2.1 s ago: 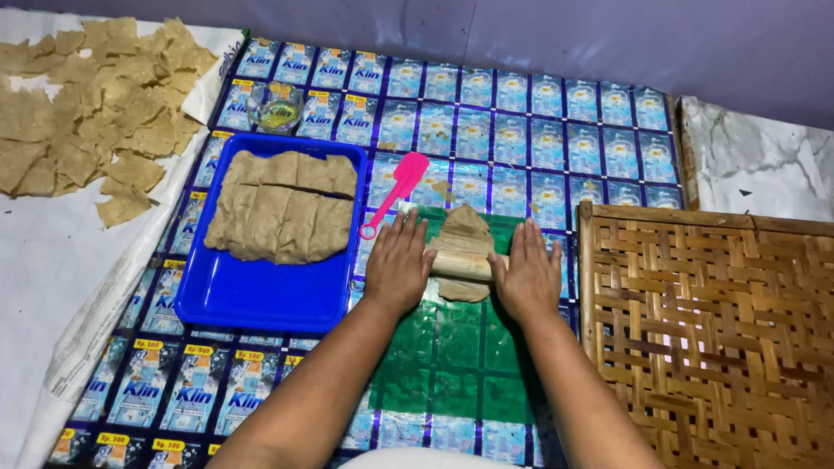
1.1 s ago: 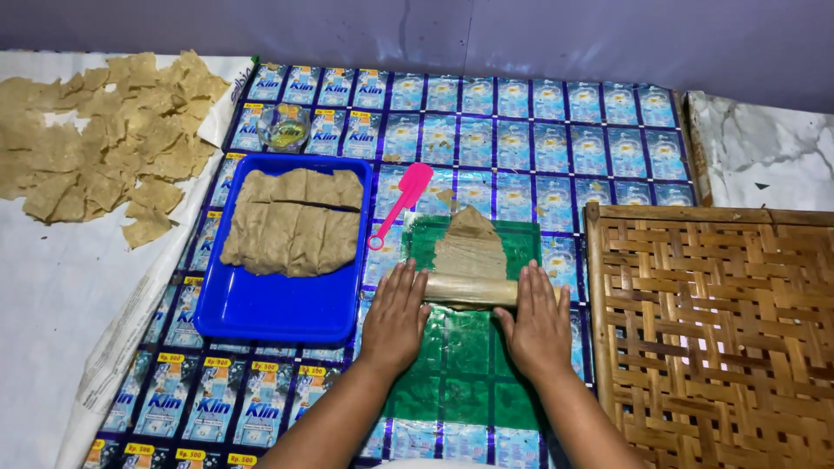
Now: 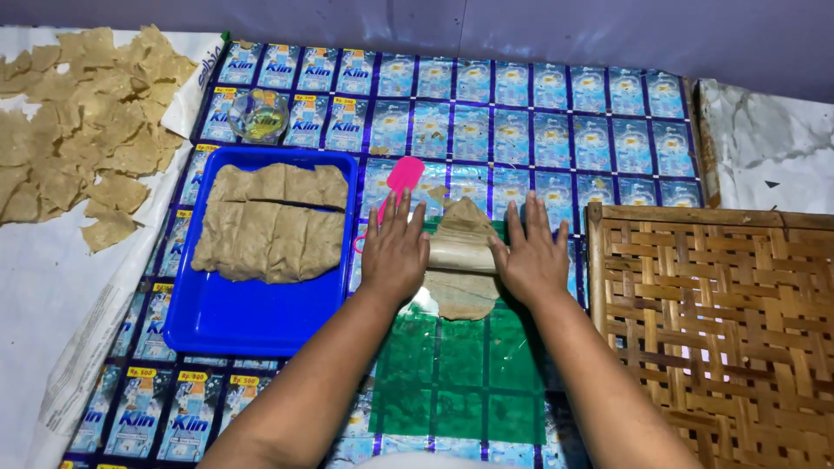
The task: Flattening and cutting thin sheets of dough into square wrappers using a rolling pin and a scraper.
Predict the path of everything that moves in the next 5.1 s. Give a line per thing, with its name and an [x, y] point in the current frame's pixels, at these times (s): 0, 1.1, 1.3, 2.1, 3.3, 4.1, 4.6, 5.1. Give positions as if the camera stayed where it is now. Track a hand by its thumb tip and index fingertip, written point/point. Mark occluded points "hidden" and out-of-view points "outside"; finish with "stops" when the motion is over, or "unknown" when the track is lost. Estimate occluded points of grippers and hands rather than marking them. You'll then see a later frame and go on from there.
wooden rolling pin: [463, 255] [463, 297] [462, 287] [462, 260] [458, 238] [462, 278] [461, 283] [464, 321]
left hand: [426, 236]/[422, 203] [427, 282]/[418, 250] [428, 264]/[418, 234] [428, 219]/[413, 190] [425, 202]/[415, 174] [415, 295]/[415, 258] [431, 259]/[424, 230] [397, 344]/[416, 304]
right hand: [491, 238]/[511, 206] [495, 288]/[513, 252] [494, 270]/[509, 235] [494, 225]/[511, 196] [489, 213]/[509, 183] [492, 299]/[514, 258] [489, 260]/[508, 230] [514, 339]/[521, 307]

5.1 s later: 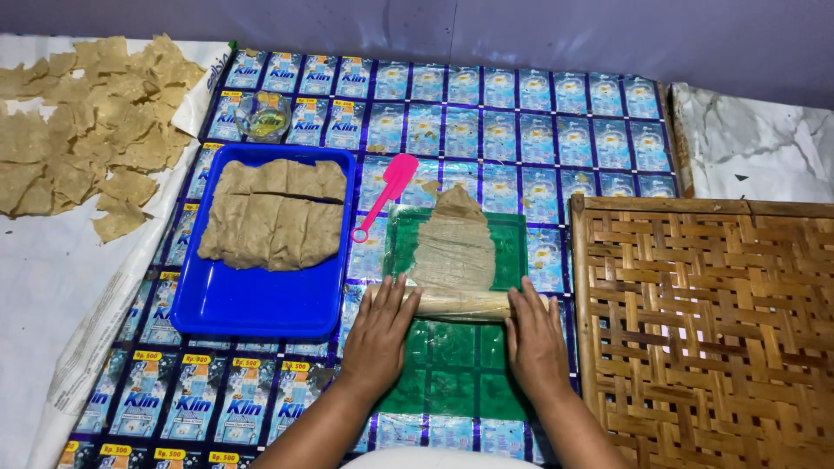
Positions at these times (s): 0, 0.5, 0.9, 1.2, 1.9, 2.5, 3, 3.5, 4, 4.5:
wooden rolling pin: [461, 305] [458, 255] [461, 234] [459, 255] [454, 281] [455, 232] [450, 284] [422, 354] [435, 358] [461, 365]
pink plastic spatula: [387, 194] [387, 194] [387, 194] [387, 194] [387, 194] [387, 194] [387, 194] [379, 172] [367, 176] [512, 192]
left hand: [397, 328]/[416, 288] [430, 226]/[420, 197] [434, 177]/[420, 148] [426, 226]/[417, 194] [419, 286]/[413, 249] [424, 176]/[408, 147] [419, 308]/[406, 272] [404, 373]/[405, 342] [421, 374]/[407, 341] [422, 372]/[411, 342]
right hand: [508, 322]/[515, 291] [486, 237]/[503, 207] [494, 182]/[513, 157] [486, 235]/[501, 204] [476, 298]/[497, 256] [484, 188]/[502, 164] [430, 227]/[429, 219] [390, 195]/[403, 186] [380, 199]/[394, 184] [528, 204]/[525, 199]

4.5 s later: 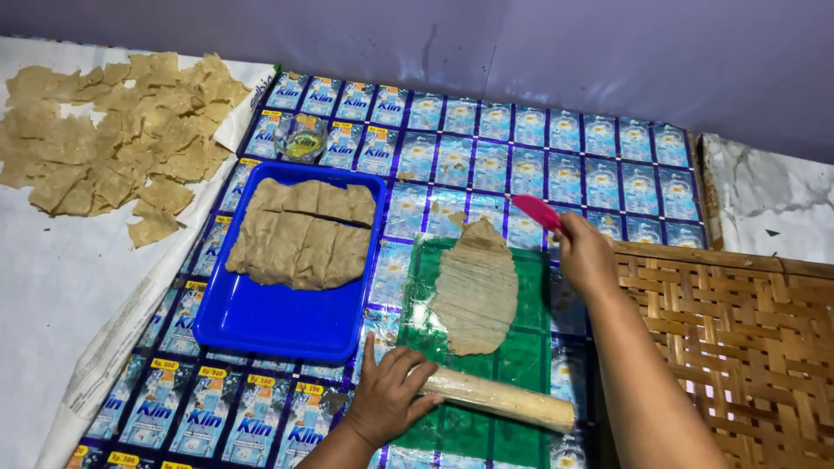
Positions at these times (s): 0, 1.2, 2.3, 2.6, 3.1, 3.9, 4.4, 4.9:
pink plastic spatula: [556, 225] [569, 345] [484, 353] [516, 330] [575, 269] [543, 260] [505, 258] [564, 289]
right hand: [560, 232]/[557, 226] [556, 327]/[557, 321] [483, 315]/[489, 316] [505, 303]/[508, 298] [565, 260]/[567, 255] [528, 251]/[529, 250] [489, 248]/[494, 248] [559, 278]/[566, 270]

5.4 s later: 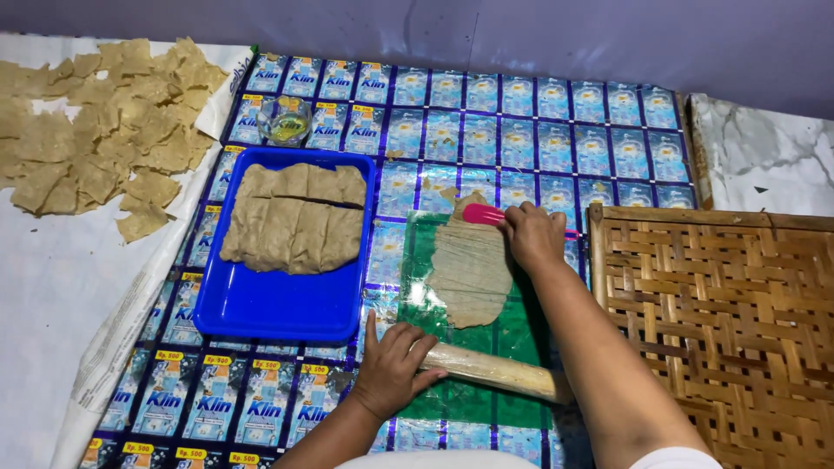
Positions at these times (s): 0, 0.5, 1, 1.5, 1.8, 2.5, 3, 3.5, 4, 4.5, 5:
wooden rolling pin: [485, 367] [482, 375] [413, 249] [390, 249] stops
pink plastic spatula: [508, 219] [533, 230] [536, 346] [472, 348] [433, 362] [503, 348] [502, 338] [504, 312] [503, 288] [504, 279] [466, 333]
folded dough scrap: hidden hidden hidden [454, 317] [422, 308] [426, 317] stops
left hand: [447, 371]/[432, 339] [438, 375]/[434, 338] [409, 318]/[382, 287] [399, 320]/[405, 295] [417, 334]/[415, 309] [409, 329]/[410, 305] stops
right hand: [502, 221]/[509, 222] [531, 232]/[538, 230] [534, 347]/[527, 357] [470, 358]/[472, 357] [435, 372]/[439, 351] [502, 357]/[508, 351] [502, 347]/[506, 345] [502, 321]/[507, 320] [501, 296]/[507, 294] [502, 286]/[508, 284] [464, 345]/[472, 341]

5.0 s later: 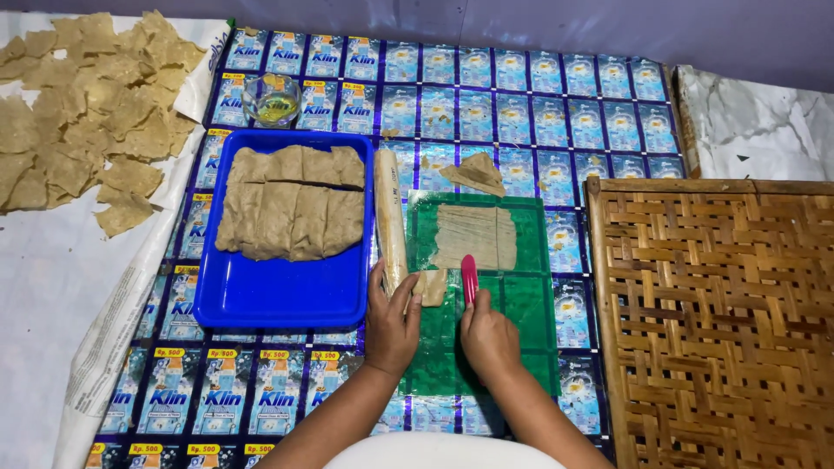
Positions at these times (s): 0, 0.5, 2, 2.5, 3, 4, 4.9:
pink plastic spatula: [470, 298] [469, 288] [542, 286] [536, 241] [536, 234] [538, 267] [561, 281]
thin dough sheet: [476, 237] [476, 237] [476, 237] [476, 237] [476, 237] [471, 252] [527, 306]
small crumpled dough scrap: hidden hidden [507, 235] [506, 220] [538, 205] [554, 204] [554, 204]
left hand: [419, 295]/[418, 274] [418, 294]/[419, 274] [416, 294]/[419, 273] [415, 294]/[420, 273] [426, 293]/[428, 272] [424, 236]/[460, 239] [495, 258]/[505, 284]
right hand: [470, 309]/[476, 306] [468, 299]/[473, 297] [541, 302]/[547, 277] [531, 247]/[525, 233] [534, 228]/[533, 228] [542, 285]/[538, 261] [589, 291]/[548, 294]

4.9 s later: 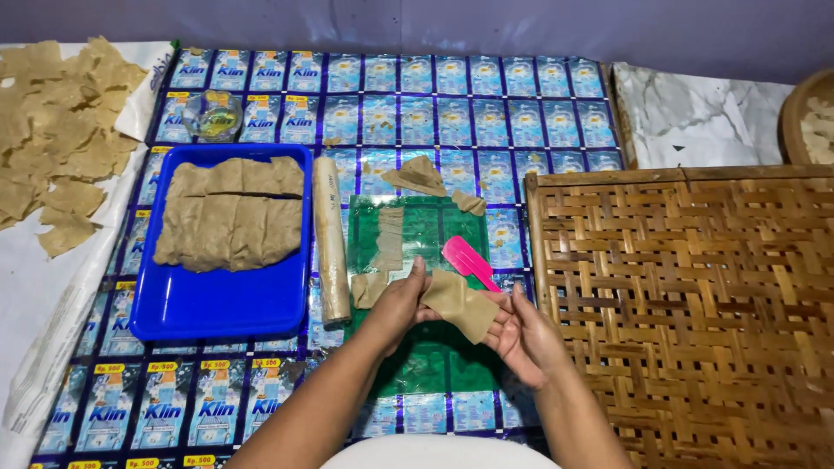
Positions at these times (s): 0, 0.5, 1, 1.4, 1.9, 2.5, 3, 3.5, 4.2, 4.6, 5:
pink plastic spatula: [486, 279] [486, 279] [486, 279] [486, 279] [486, 279] [486, 279] [486, 279] [493, 272] [422, 255] [457, 233] [461, 175]
thin dough sheet: [460, 305] [561, 237] [568, 201] stops
folded dough scrap: [367, 289] [367, 289] [367, 289] [367, 289] [367, 289] [367, 289] [367, 289] [367, 289] [396, 235] [411, 212] [424, 219]
narrow dough strip: [390, 238] [390, 238] [390, 238] [390, 238] [390, 238] [390, 238] [390, 238] [390, 238] [403, 219] [402, 217] [423, 230]
left hand: [421, 259]/[440, 284] [434, 329]/[435, 304] [429, 339]/[430, 313] [428, 338]/[431, 313] [429, 338]/[431, 313] [429, 336]/[432, 311] [427, 335]/[429, 312] [412, 321]/[413, 300] [350, 308]/[352, 284] [373, 263]/[372, 235] [413, 177]/[408, 156]
right hand: [521, 288]/[483, 293] [601, 215]/[573, 218] [602, 212]/[591, 207] [594, 214]/[586, 206] [585, 211]/[576, 203] [591, 216]/[583, 206] [592, 232]/[599, 221] [501, 291]/[500, 267] [426, 269]/[417, 258] [466, 232]/[465, 235] [455, 188]/[459, 184]

